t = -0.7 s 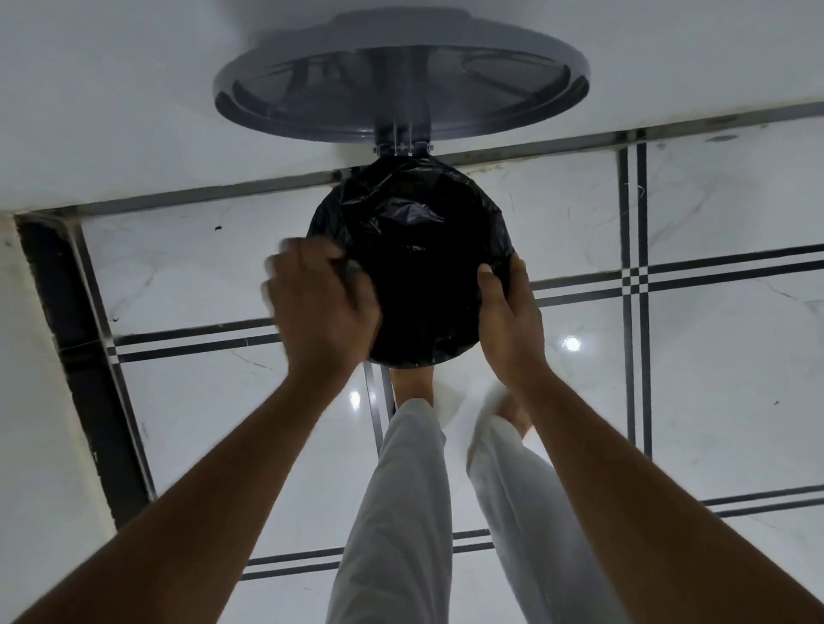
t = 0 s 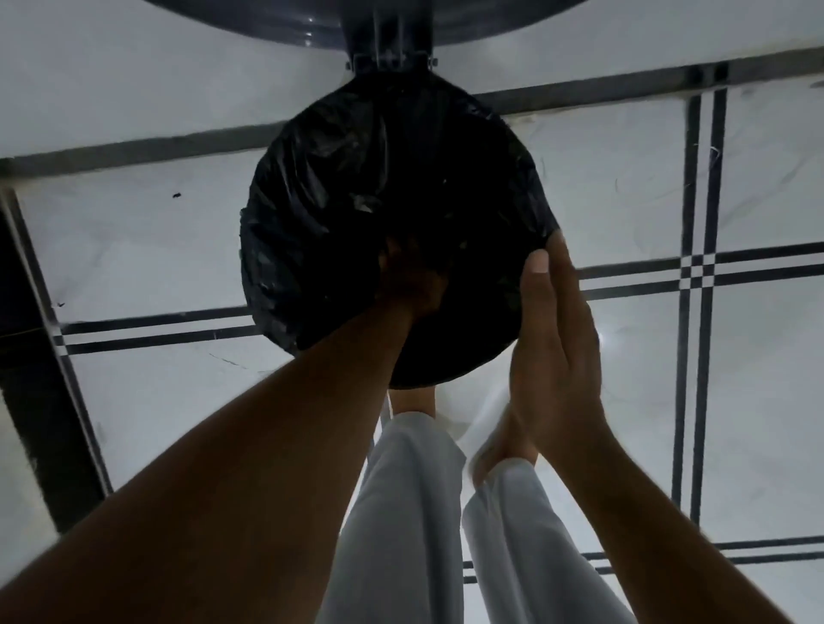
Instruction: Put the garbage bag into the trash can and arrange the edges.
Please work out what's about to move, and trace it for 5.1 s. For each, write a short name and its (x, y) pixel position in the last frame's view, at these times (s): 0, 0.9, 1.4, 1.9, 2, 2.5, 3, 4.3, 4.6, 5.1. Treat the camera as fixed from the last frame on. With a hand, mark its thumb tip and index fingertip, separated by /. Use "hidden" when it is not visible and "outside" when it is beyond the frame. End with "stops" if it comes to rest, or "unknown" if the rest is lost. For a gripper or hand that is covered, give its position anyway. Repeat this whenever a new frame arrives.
left hand: (453, 268)/(422, 236) (284, 171)/(247, 159) (277, 90)/(302, 115) (301, 86)/(324, 116) (306, 82)/(328, 106) (235, 273)/(231, 301) (249, 332)/(308, 329) (218, 209)/(245, 229) (229, 168)/(236, 185) (301, 72)/(299, 97)
right hand: (550, 259)/(557, 220) (446, 140)/(495, 114) (453, 87)/(466, 115) (445, 95)/(463, 98) (449, 92)/(465, 86) (532, 264)/(550, 286) (550, 294)/(520, 318) (520, 190)/(538, 207) (530, 135)/(549, 153) (493, 91)/(518, 102)

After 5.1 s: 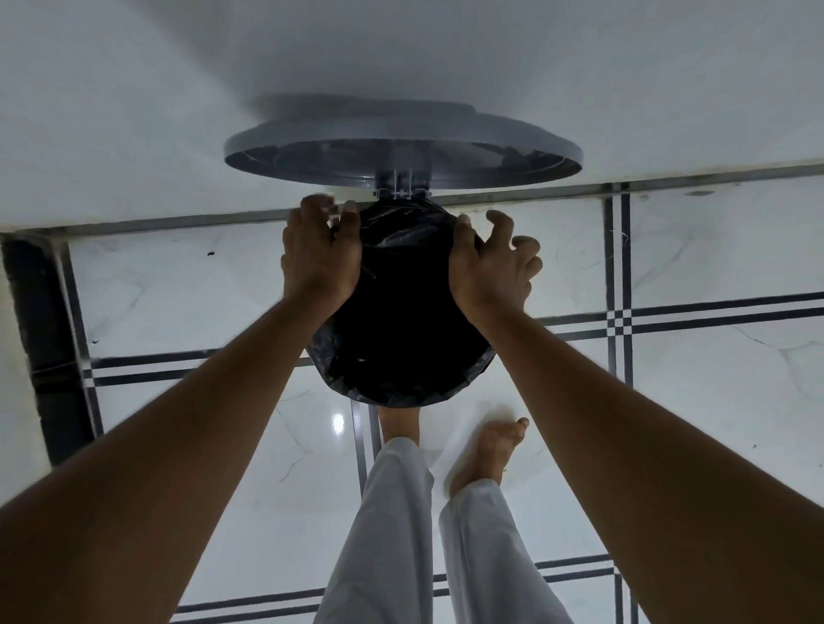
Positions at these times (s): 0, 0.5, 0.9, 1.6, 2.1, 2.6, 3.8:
gray trash can lid: (403, 149) (403, 149) (403, 149) (424, 156) (418, 167) (410, 316) (387, 299)
left hand: (348, 205)/(339, 211) (353, 245)/(362, 245) (348, 204)/(352, 196) (327, 219)/(356, 139) (309, 219)/(350, 171) (359, 292)/(369, 280) (369, 340)/(331, 276)
right hand: (464, 221)/(480, 220) (482, 259)/(470, 276) (601, 216)/(600, 187) (600, 184)/(579, 120) (585, 204)/(562, 152) (518, 273)/(507, 298) (396, 323)/(454, 265)

